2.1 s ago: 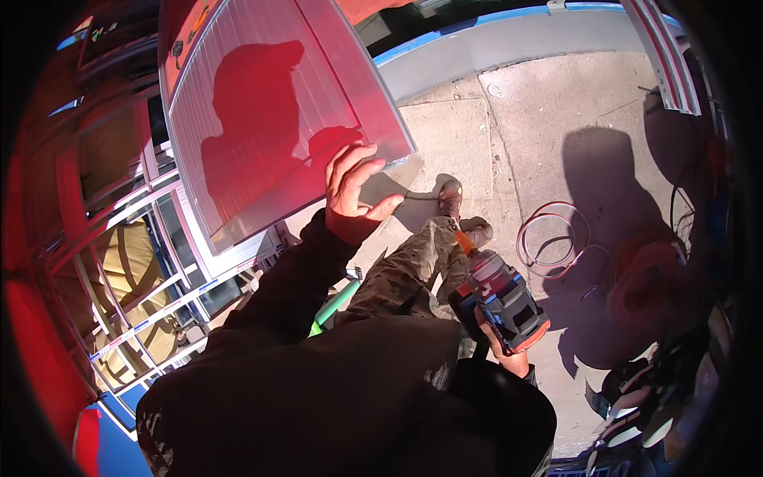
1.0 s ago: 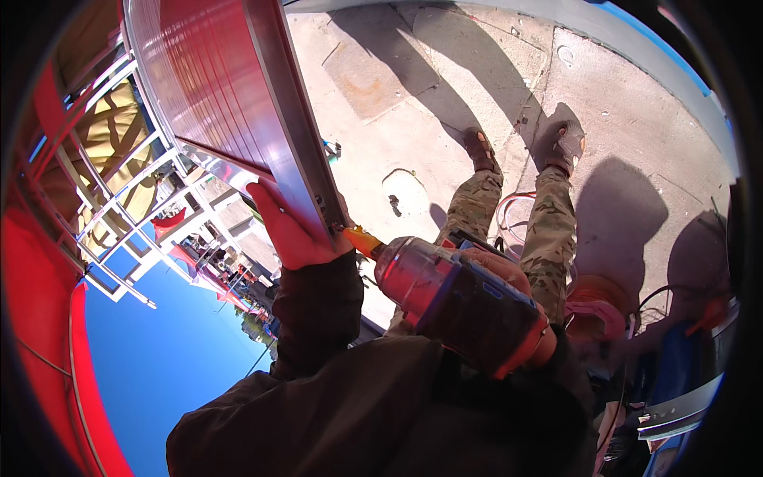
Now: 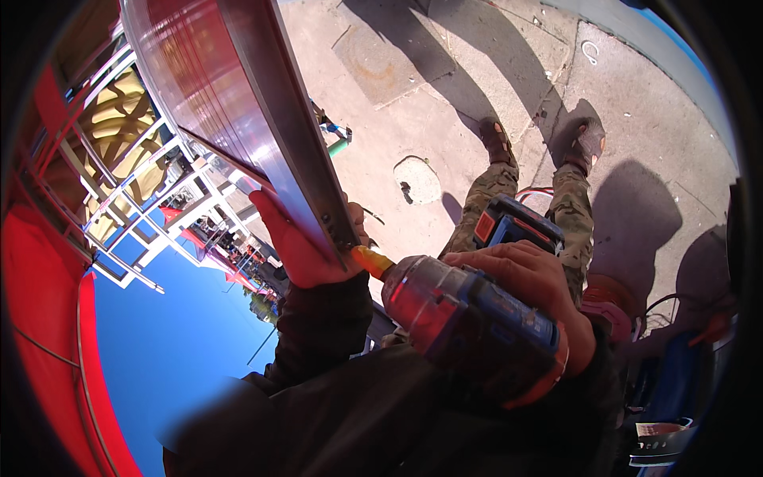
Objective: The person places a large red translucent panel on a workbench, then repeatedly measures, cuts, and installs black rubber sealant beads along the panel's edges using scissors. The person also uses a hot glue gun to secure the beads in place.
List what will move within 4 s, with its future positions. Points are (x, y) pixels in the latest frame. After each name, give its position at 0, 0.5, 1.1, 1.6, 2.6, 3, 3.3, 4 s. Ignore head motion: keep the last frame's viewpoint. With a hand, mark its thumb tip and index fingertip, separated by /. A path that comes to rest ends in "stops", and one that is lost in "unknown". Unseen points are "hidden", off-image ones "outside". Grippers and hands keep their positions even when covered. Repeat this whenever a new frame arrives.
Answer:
aluminium door frame with ribbed panel: (215, 78) (214, 77) (217, 38) outside (174, 19) (180, 8) outside outside
blue cordless drill: (477, 316) (477, 304) (482, 292) (635, 343) hidden hidden hidden hidden
left hand: (268, 191)/(307, 192) (263, 190)/(300, 184) (277, 180)/(304, 144) (341, 118)/(404, 128) (240, 90)/(213, 76) (222, 101)/(207, 93) (207, 97)/(203, 97) (198, 95)/(217, 92)
right hand: (480, 301)/(450, 257) (482, 304)/(458, 243) (468, 326)/(469, 253) (513, 385)/(556, 347) unknown

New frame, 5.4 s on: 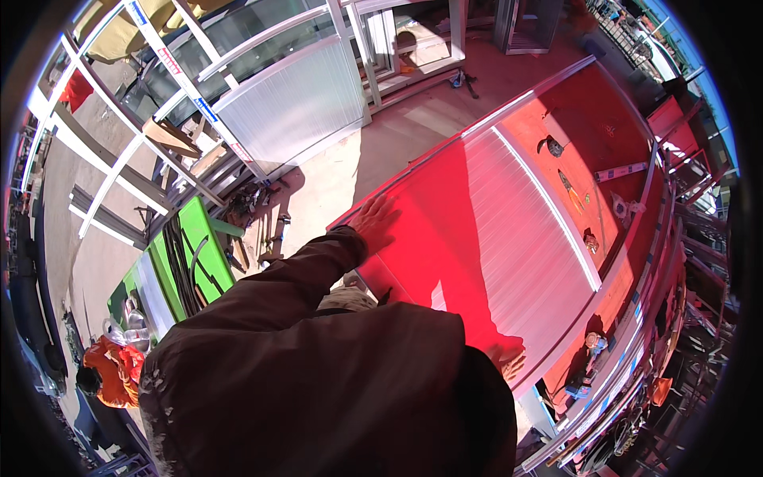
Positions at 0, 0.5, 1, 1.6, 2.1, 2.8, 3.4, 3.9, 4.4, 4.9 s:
aluminium door frame with ribbed panel: (495, 244) (496, 237) (484, 245) (493, 242) (503, 249) (490, 235) (481, 229) (478, 231) (478, 256) (486, 273)
left hand: (388, 237)/(396, 207) (398, 253)/(405, 222) (379, 228)/(380, 208) (364, 215)/(350, 218) (350, 209)/(331, 216) (322, 215)/(326, 213) (339, 238)/(363, 232) (365, 264)/(388, 264) (397, 304)/(421, 302) (421, 332)/(439, 333)
right hand: (500, 350)/(525, 355) (495, 340)/(523, 344) (481, 350)/(510, 352) (475, 368)/(497, 366) (493, 392)/(496, 406) (478, 312)/(502, 301) (408, 215)/(429, 189) (432, 247)/(457, 222) (430, 286)/(451, 260) (473, 307)/(497, 287)

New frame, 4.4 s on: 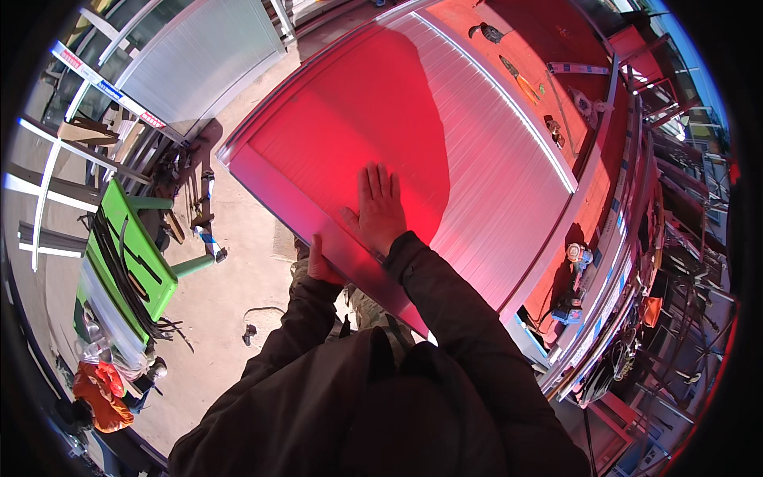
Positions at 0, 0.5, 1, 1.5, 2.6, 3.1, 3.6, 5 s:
aluminium door frame with ribbed panel: (405, 155) (421, 177) (436, 179) (446, 180) (416, 149) (446, 172) stops
left hand: (316, 235)/(348, 228) (354, 266)/(378, 263) (374, 278)/(397, 274) (394, 286)/(405, 292) (341, 159)/(326, 132) (149, 280)/(145, 278) (159, 303)/(157, 305) (99, 200)/(101, 205)
right hand: (351, 204)/(371, 167) (414, 224)/(442, 194) (460, 249)/(492, 229) (470, 260)/(502, 245) (494, 265)/(515, 256) (374, 285)/(388, 275) (345, 288)/(360, 282) (221, 297)/(235, 292)

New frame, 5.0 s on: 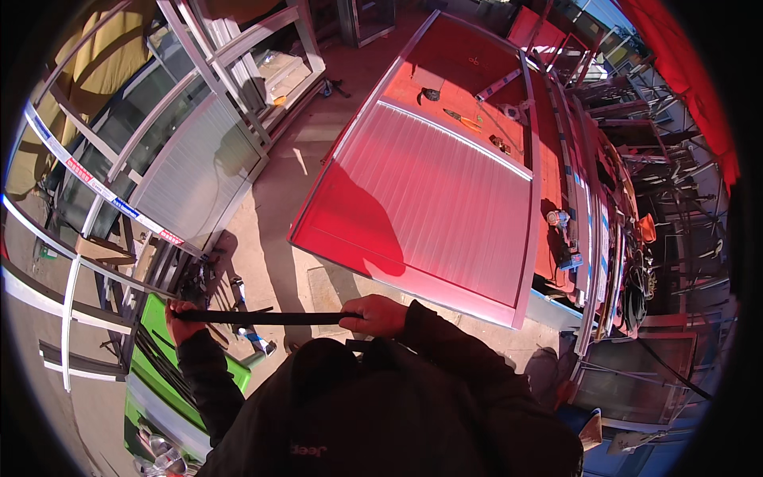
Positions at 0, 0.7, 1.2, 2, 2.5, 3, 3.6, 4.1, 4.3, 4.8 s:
aluminium door frame with ribbed panel: (423, 203) (423, 203) (423, 203) (423, 203) (423, 203) (423, 203) (424, 219) stops
black rubber seal strip: (268, 317) (450, 201) (467, 191) (486, 199) (483, 193) (479, 195) (468, 205) (448, 215) (451, 222) (448, 222)
black rubber seal strip: (268, 320) (430, 204) (424, 185) stops
left hand: (162, 302)/(166, 306) (343, 110)/(353, 110) (431, 190)/(418, 180) (459, 260)/(459, 262) (462, 233)/(469, 227) (452, 216)/(456, 216) (486, 257)/(486, 250) (492, 301)/(492, 298) (494, 306)/(496, 303) (489, 318)/(498, 308)
right hand: (341, 326)/(345, 324) (510, 251)/(509, 255) (504, 254)/(498, 252) (500, 239)/(496, 234) (487, 241)/(483, 239) (489, 247)/(483, 249) (505, 288)/(505, 290) stops

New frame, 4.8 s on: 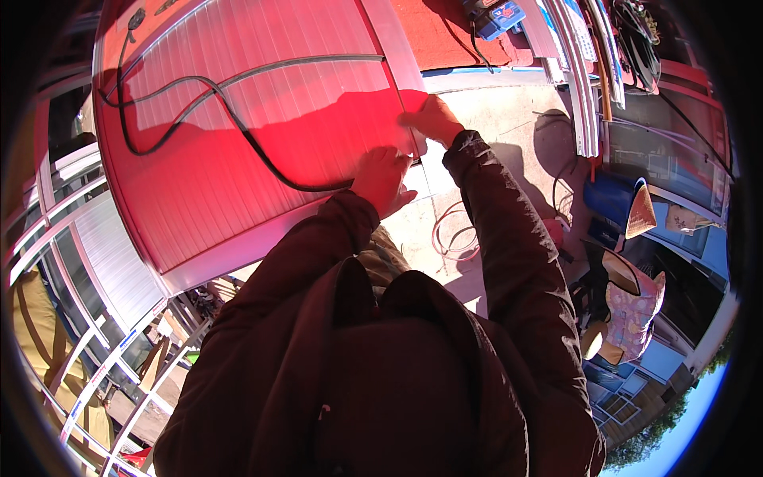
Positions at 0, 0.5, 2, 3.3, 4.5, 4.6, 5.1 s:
aluminium door frame with ribbed panel: (256, 107) (255, 109) (237, 104) stops
black rubber seal strip: (241, 125) (244, 136) (228, 227) (225, 235) (241, 230) (239, 231) (209, 245)
left hand: (403, 181)/(407, 159) (402, 185)/(411, 158) (209, 238)/(208, 234) (264, 235)/(248, 215) (246, 237)/(229, 229) (245, 235)/(229, 227) (248, 225)/(223, 216)
right hand: (402, 119)/(405, 116) (398, 118)/(400, 116) (267, 209)/(261, 205) (264, 246)/(257, 215) (409, 47)/(411, 43) (422, 65)/(429, 60) (487, 56)/(492, 46)

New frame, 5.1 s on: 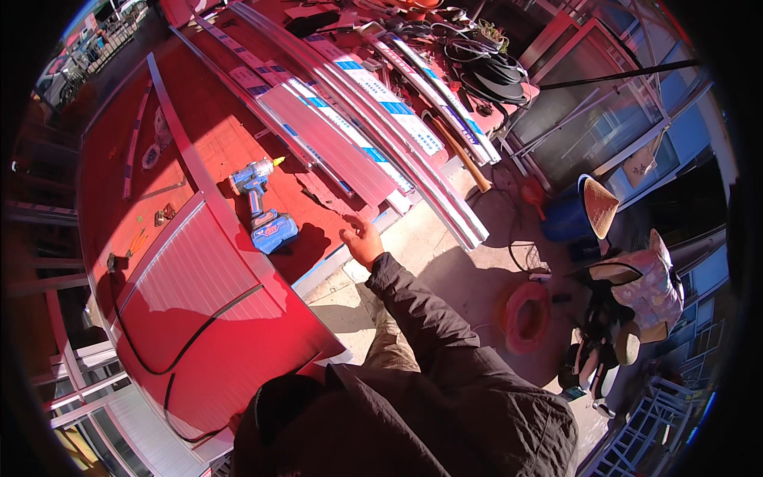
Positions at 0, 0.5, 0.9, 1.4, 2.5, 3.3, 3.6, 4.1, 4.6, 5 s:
black rubber seal strip: (221, 429) (236, 414) (247, 411) (250, 413) (221, 433) (210, 436) (209, 436) (211, 435) (215, 430) (227, 425)
scissors: hidden (485, 110) (481, 117) (445, 123) (229, 436) (227, 451) (219, 466) (203, 470) (205, 462) (200, 439)
left hand: (245, 412)/(224, 409) (295, 414)/(260, 408) (305, 415)/(271, 410) (313, 391)/(286, 386) (221, 434)/(236, 430) (200, 449)/(197, 445) (198, 447)/(196, 443) (201, 448)/(202, 444) (198, 446)/(203, 446) (186, 419)/(185, 413)
right hand: (340, 233)/(344, 217) (481, 129)/(483, 125) (480, 123)/(485, 121) (448, 140)/(441, 141) (251, 446)/(250, 443) (238, 452)/(243, 452) (230, 464)/(236, 464) (204, 462)/(215, 465) (208, 459)/(219, 462) (205, 436)/(214, 435)

